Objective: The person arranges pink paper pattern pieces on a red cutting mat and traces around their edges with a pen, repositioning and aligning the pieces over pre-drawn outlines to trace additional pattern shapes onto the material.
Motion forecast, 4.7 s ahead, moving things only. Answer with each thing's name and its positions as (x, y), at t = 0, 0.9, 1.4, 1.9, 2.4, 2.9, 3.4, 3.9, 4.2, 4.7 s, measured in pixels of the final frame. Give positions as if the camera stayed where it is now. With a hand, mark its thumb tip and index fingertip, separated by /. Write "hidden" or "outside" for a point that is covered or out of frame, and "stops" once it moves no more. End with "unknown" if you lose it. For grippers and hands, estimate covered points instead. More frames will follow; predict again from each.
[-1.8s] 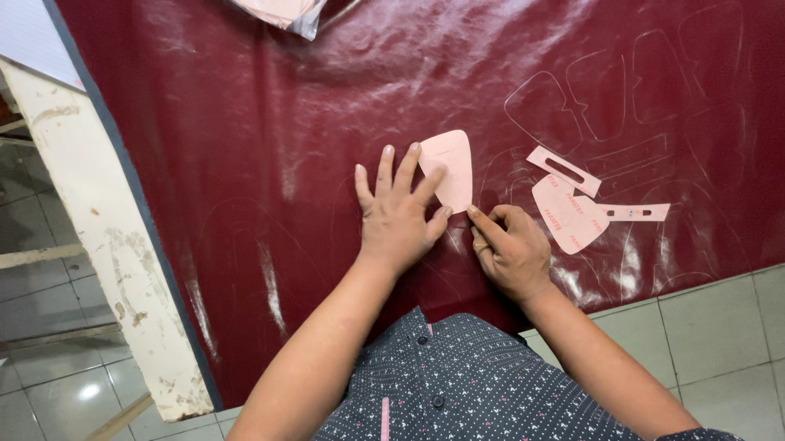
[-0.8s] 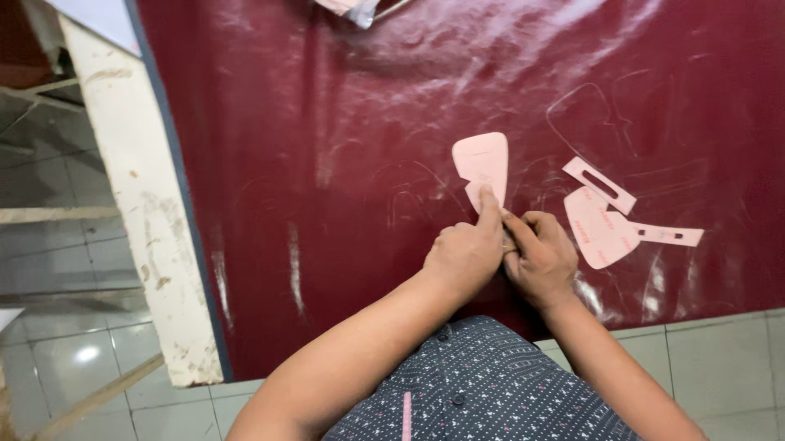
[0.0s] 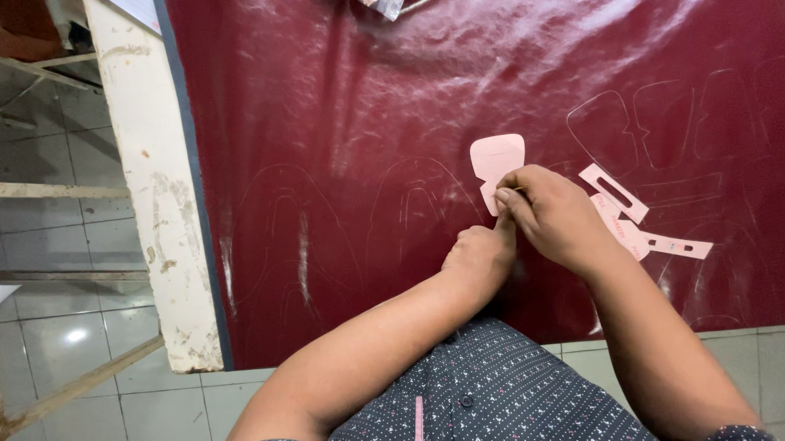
pink notched paper pattern piece: (498, 164) (494, 163) (486, 169) (500, 169) (500, 171) (500, 172) (499, 170) (445, 180) (374, 180) (341, 175)
thin yellow pen: (502, 189) (498, 180) (480, 145) (536, 145) (528, 214) (504, 218) (544, 191) (467, 215) hidden hidden
left hand: (500, 238)/(504, 203) (503, 240)/(502, 208) (505, 239)/(501, 206) (498, 229)/(505, 200) (478, 211)/(504, 184) (477, 210)/(499, 184) (478, 232)/(501, 187) (428, 218)/(433, 191) (369, 219)/(367, 191) (337, 216)/(317, 182)
right hand: (502, 194)/(504, 190) (500, 182)/(503, 174) (482, 146)/(485, 140) (535, 149)/(540, 143) (532, 220)/(538, 214) (506, 225)/(511, 218) (532, 197)/(530, 181) (468, 233)/(466, 199) (421, 232)/(411, 192) (413, 228)/(404, 191)

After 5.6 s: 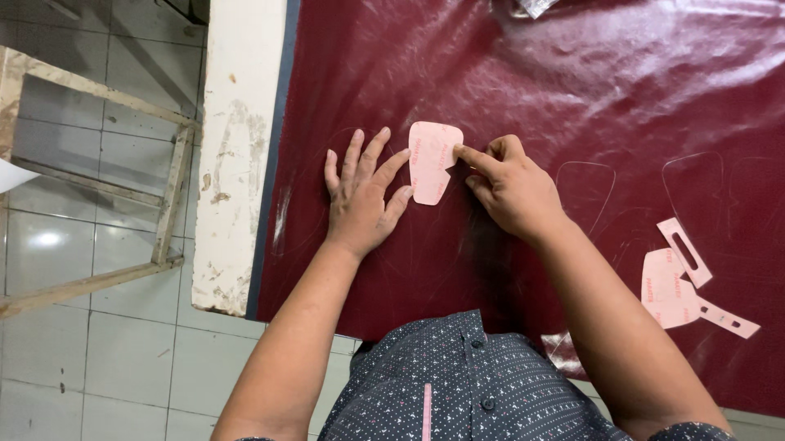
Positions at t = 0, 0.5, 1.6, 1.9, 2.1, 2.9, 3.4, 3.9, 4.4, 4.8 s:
left hand: (411, 190)/(406, 153) (413, 193)/(405, 156) (414, 195)/(402, 156) (415, 194)/(403, 155) (417, 196)/(405, 157) (416, 196)/(402, 156) (415, 193)/(402, 154) (430, 195)/(430, 184) (433, 199)/(424, 167) (428, 202)/(428, 173)

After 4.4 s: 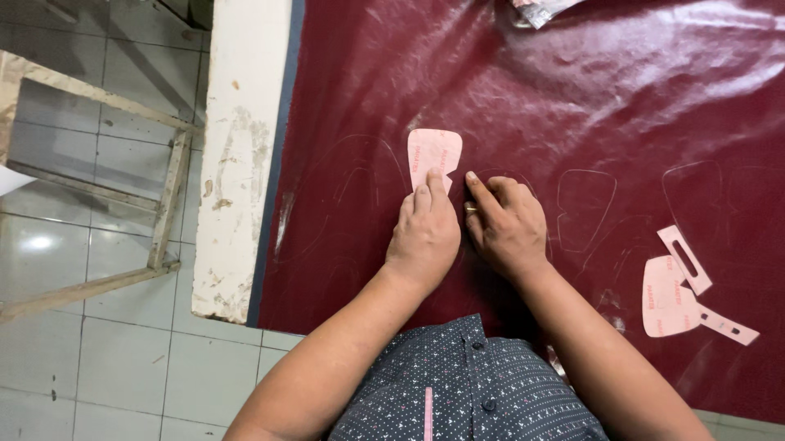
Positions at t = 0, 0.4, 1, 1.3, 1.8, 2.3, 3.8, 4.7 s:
left hand: (441, 210)/(433, 180) (437, 214)/(436, 186) (389, 132)/(382, 95) (371, 135)/(357, 92) (373, 140)/(355, 98) (373, 140)/(352, 99) (372, 129)/(356, 87) (402, 65)/(408, 13)
right hand: (468, 205)/(468, 174) (469, 206)/(466, 176) (451, 222)/(451, 189) (467, 223)/(474, 189) (616, 237)/(656, 212) (760, 231)/outside unknown

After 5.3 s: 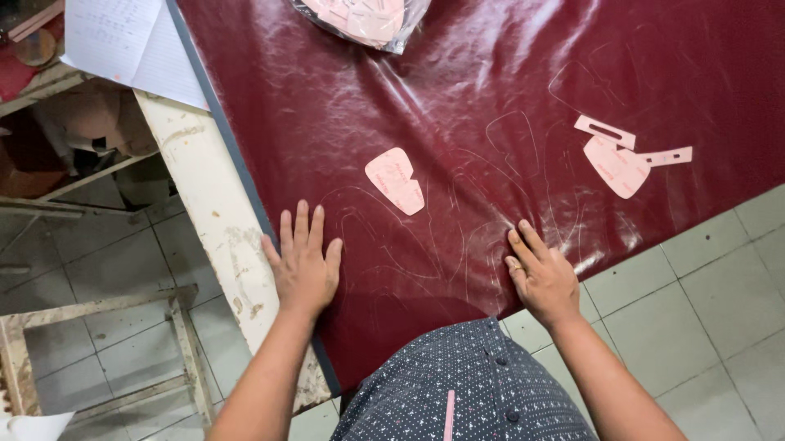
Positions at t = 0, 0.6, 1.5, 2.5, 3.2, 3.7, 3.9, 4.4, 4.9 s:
thin yellow pen: hidden hidden (547, 230) (518, 194) (521, 194) (521, 195) (518, 196) (608, 127) (697, 59)
left hand: (339, 242)/(317, 207) (338, 257)/(315, 225) (303, 234)/(288, 213) (316, 211)/(307, 185) (317, 211)/(308, 186) (317, 211)/(308, 186) (316, 213)/(307, 188) (316, 211)/(308, 186) (321, 208)/(311, 185)
right hand: (508, 259)/(511, 234) (589, 257)/(583, 281) (541, 229)/(548, 222) (510, 199)/(518, 179) (511, 199)/(519, 178) (511, 201)/(520, 181) (510, 201)/(519, 180) (635, 99)/(650, 83) (680, 49)/(701, 38)

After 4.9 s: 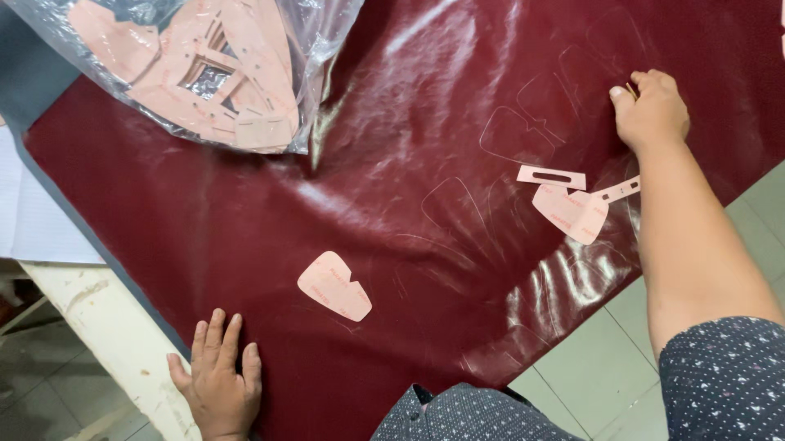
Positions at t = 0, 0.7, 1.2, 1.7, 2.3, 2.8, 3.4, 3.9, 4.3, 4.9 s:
pink notched paper pattern piece: (332, 285) (332, 285) (332, 285) (332, 285) (332, 285) (332, 285) (332, 285) (327, 280) (224, 329) (241, 331)
thin yellow pen: (632, 89) hidden hidden (452, 223) (452, 225) (450, 227) (452, 230) (526, 206) (580, 188) hidden
pink paper strip with one long slot: (551, 178) (551, 178) (551, 178) (551, 178) (551, 178) (551, 178) (551, 178) (551, 178) (550, 178) (445, 206)
left hand: (251, 344)/(236, 318) (250, 347)/(236, 320) (251, 346)/(235, 318) (191, 364)/(184, 338) (208, 365)/(197, 342) (214, 364)/(199, 344) (214, 365)/(200, 343) (351, 328)/(339, 293) (254, 359)/(249, 350) (333, 305)/(310, 269)
right hand: (610, 83)/(631, 64) (554, 133)/(561, 105) (472, 191)/(480, 158) (443, 225)/(446, 194) (440, 224)/(443, 194) (439, 226)/(444, 195) (440, 228)/(444, 196) (473, 203)/(478, 178) (550, 194)/(571, 181) (447, 218)/(458, 208)

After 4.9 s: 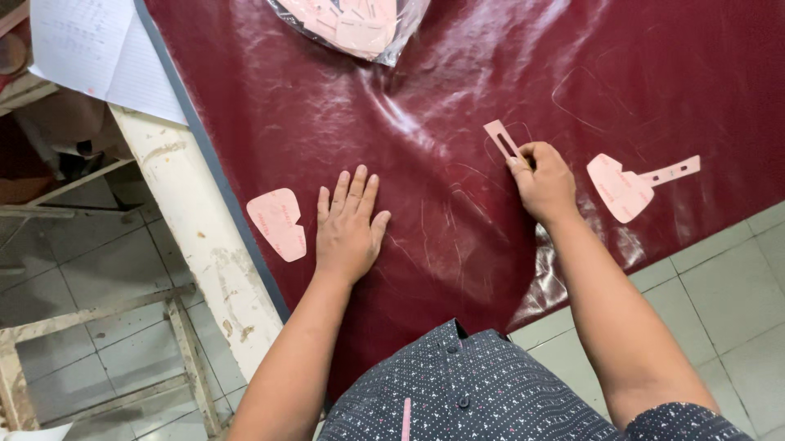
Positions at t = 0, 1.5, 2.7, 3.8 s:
thin yellow pen: hidden (550, 160) (617, 142) hidden
pink paper strip with one long slot: (507, 146) (518, 153) (581, 146) (540, 148)
left hand: (387, 212)/(373, 174) (297, 34)/outside (428, 245)/(393, 230) (451, 230)/(418, 209)
right hand: (509, 155)/(519, 149) (535, 164)/(537, 152) (607, 145)/(603, 139) (564, 151)/(560, 128)

